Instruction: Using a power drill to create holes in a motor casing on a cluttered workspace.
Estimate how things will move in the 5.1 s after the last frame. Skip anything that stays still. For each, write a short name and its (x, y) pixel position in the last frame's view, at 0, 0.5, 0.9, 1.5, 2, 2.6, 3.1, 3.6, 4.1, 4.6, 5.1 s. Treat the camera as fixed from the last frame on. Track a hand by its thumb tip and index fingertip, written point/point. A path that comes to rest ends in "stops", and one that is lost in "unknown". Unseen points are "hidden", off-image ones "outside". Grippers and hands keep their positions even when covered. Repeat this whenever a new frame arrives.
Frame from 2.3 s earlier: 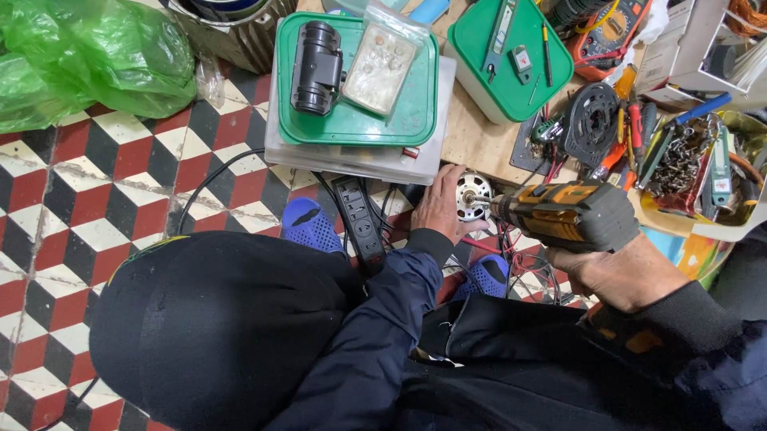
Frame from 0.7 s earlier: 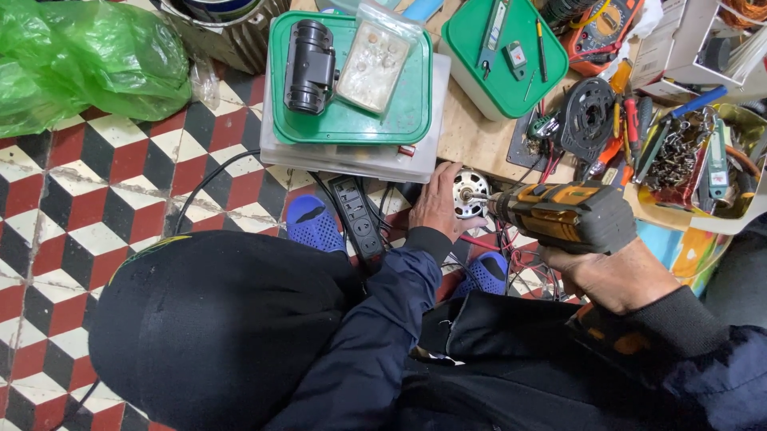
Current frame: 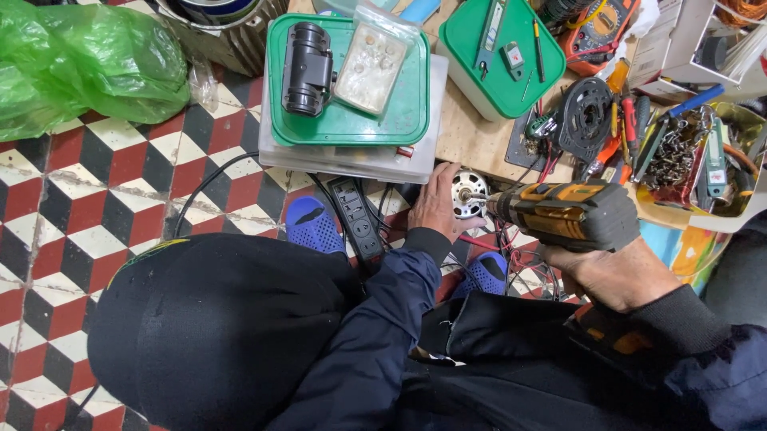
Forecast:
yellow and black cordless drill: (573, 218) (574, 220) (570, 223) (642, 296) (612, 287) (595, 281) (578, 273) (583, 278) (588, 278) (579, 279) (573, 276)
short metal drill bit: (478, 200) (479, 200) (482, 202) (543, 208) (519, 213) (507, 210) (491, 210) (498, 208) (501, 208) (490, 212) (486, 210)
right hand: (555, 259)/(541, 250) (561, 266)/(548, 261) (550, 261)/(540, 239) (610, 300)/(593, 278) (585, 293)/(566, 278) (567, 285)/(547, 277) (553, 289)/(537, 289) (558, 288)/(541, 281) (558, 284)/(542, 277) (557, 291)/(540, 294) (552, 291)/(533, 289)

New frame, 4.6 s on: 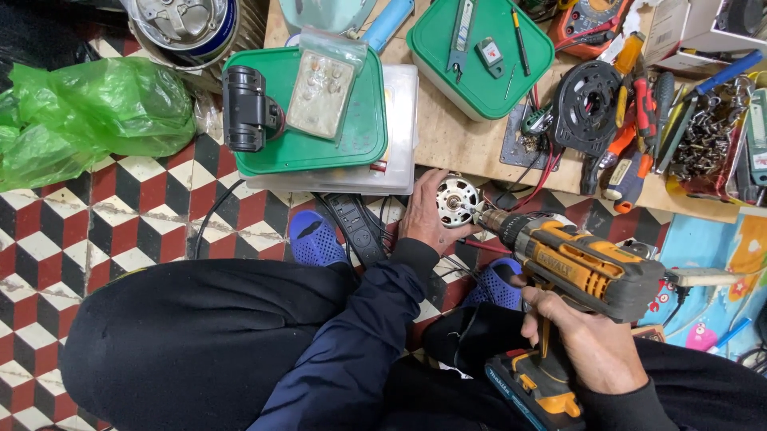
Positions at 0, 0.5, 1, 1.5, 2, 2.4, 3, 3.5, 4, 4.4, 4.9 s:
yellow and black cordless drill: (568, 283) (564, 279) (566, 264) (565, 223) (559, 215) (558, 216) (562, 220) (564, 218) (563, 218) (561, 219) (561, 224)
right hand: (543, 296)/(527, 298) (540, 296)/(522, 293) (530, 288)/(524, 291) (536, 263)/(534, 258) (546, 263)/(537, 259) (542, 260)/(535, 260) (550, 270)/(540, 273) (551, 268)/(538, 271) (550, 269)/(544, 273) (551, 275)/(543, 270) (532, 263)/(528, 241)

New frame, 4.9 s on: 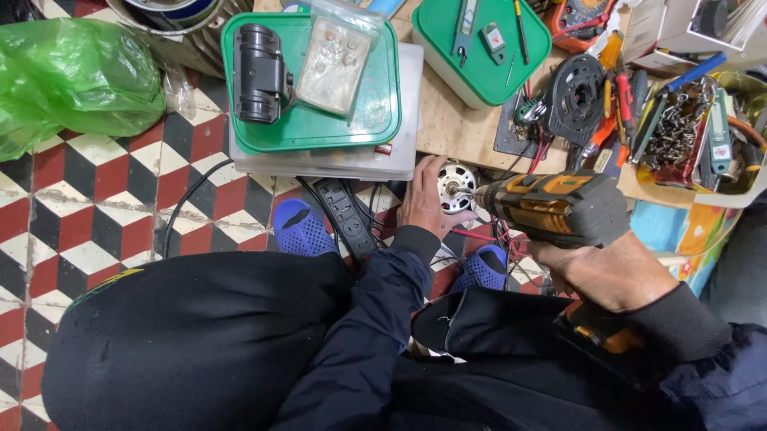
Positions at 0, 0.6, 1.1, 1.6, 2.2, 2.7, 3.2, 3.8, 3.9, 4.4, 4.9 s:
yellow and black cordless drill: (561, 213) (634, 273) (634, 280) (617, 274) (580, 264) (573, 260) (565, 255) (560, 212) (559, 203) (558, 205) (557, 196)
short metal drill bit: (467, 193) (526, 191) (533, 191) (517, 189) (477, 202) (473, 202) (468, 200) (464, 193) stops
left hand: (468, 217)/(444, 157) (470, 219)/(442, 159) (460, 193)/(439, 156) (456, 201)/(440, 156) (466, 215)/(438, 157) stops
right hand: (534, 251)/(528, 231) (601, 281)/(581, 264) (600, 284)/(594, 259) (595, 294)/(579, 270) (549, 287)/(532, 279) (542, 283)/(526, 275) (532, 277)/(518, 267) (555, 258)/(531, 225) (555, 252)/(532, 219) (549, 251)/(537, 233) (550, 244)/(535, 223)

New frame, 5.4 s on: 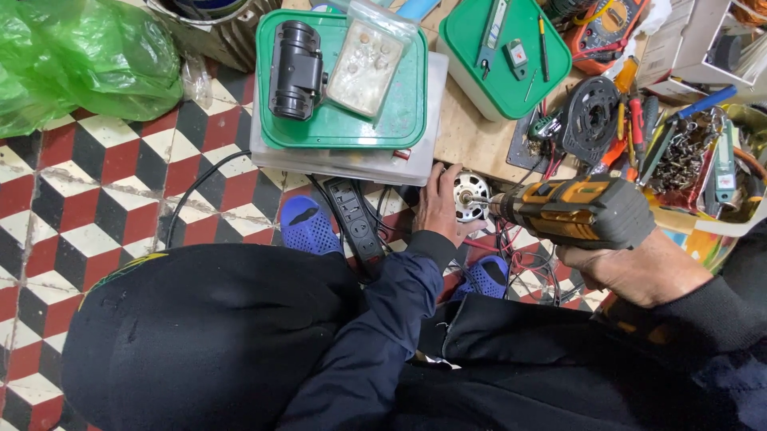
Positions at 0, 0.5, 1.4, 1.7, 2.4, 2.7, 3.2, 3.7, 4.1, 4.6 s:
yellow and black cordless drill: (580, 214) (577, 217) (577, 220) (578, 220) (652, 277) (653, 277) (647, 283) (634, 281) (628, 279) (629, 277)
short metal drill bit: (481, 201) (480, 202) (479, 202) (479, 202) (545, 198) (552, 195) (550, 200) (536, 205) stops
left hand: (476, 229)/(459, 167) (477, 228)/(459, 166) (476, 226)/(458, 165) (475, 225)/(458, 165) (478, 231)/(456, 169) (478, 222)/(459, 168) (480, 210)/(456, 169) (468, 208)/(457, 167) stops
right hand: (570, 261)/(566, 259) (571, 264)/(558, 250) (567, 265)/(551, 246) (572, 272)/(565, 261) (615, 285)/(609, 271) (620, 283)/(611, 266) (614, 290)/(604, 273) (606, 297)/(594, 271) (601, 294)/(589, 268) (601, 287)/(592, 260)

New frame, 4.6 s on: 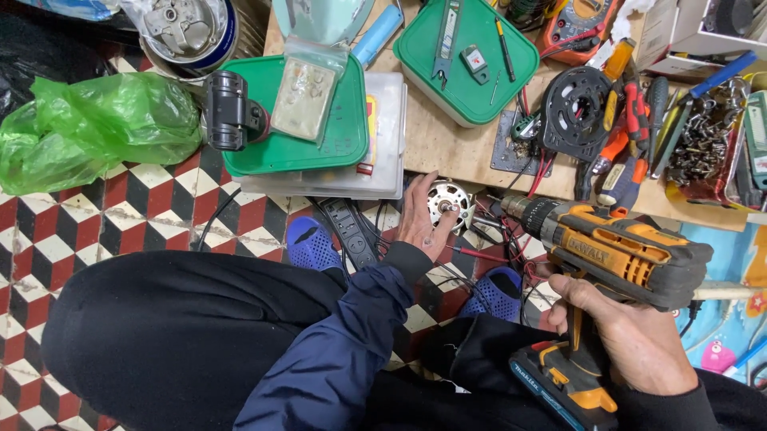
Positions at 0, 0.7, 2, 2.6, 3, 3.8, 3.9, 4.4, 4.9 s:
yellow and black cordless drill: (598, 273) (607, 260) (596, 259) (589, 255) (549, 278) (552, 274) (551, 275) (565, 269) (560, 268)
round metal motor: (448, 206) (443, 195) (423, 192) (435, 195) stops
short metal drill bit: (493, 200) (500, 185) (491, 185) (471, 159) hidden hidden hidden hidden hidden
left hand: (451, 213)/(433, 173) (464, 222)/(421, 172) (444, 204)/(401, 189) (449, 257)/(442, 208) (500, 169)/(514, 160) (555, 148)/(547, 158) (559, 151)/(555, 151) (528, 121)/(550, 138) (541, 115)/(557, 133)
right hand: (565, 285)/(561, 257) (573, 277)/(563, 257) (568, 281)/(556, 259) (571, 264)/(562, 244) (536, 278)/(511, 266) (507, 280)/(519, 261) (506, 280)/(520, 261) (516, 271)/(526, 258) (518, 268)/(526, 256)

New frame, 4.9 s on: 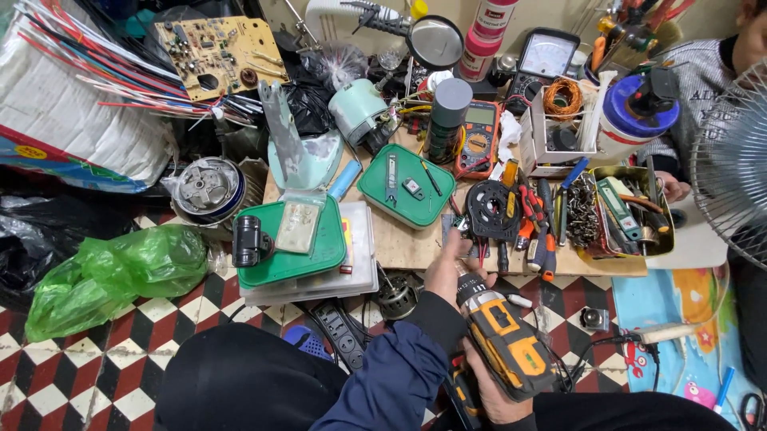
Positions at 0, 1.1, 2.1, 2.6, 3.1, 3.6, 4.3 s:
yellow and black cordless drill: (499, 342) (516, 329) (511, 329) (505, 348) (496, 359) (496, 356) (492, 353)
thin metal drill bit: hidden hidden (422, 189) (411, 249) (407, 263) (407, 264) (399, 262)
left hand: (453, 232)/(469, 241) (412, 176)/(410, 176) (419, 193)/(412, 195) (407, 253)/(412, 247) (402, 265)/(409, 254) stops
right hand: (468, 349)/(473, 338) (490, 338)/(493, 323) (487, 339)/(491, 325) (487, 358)/(481, 327) (478, 367)/(469, 333) (476, 365)/(475, 322) (477, 364)/(468, 328)

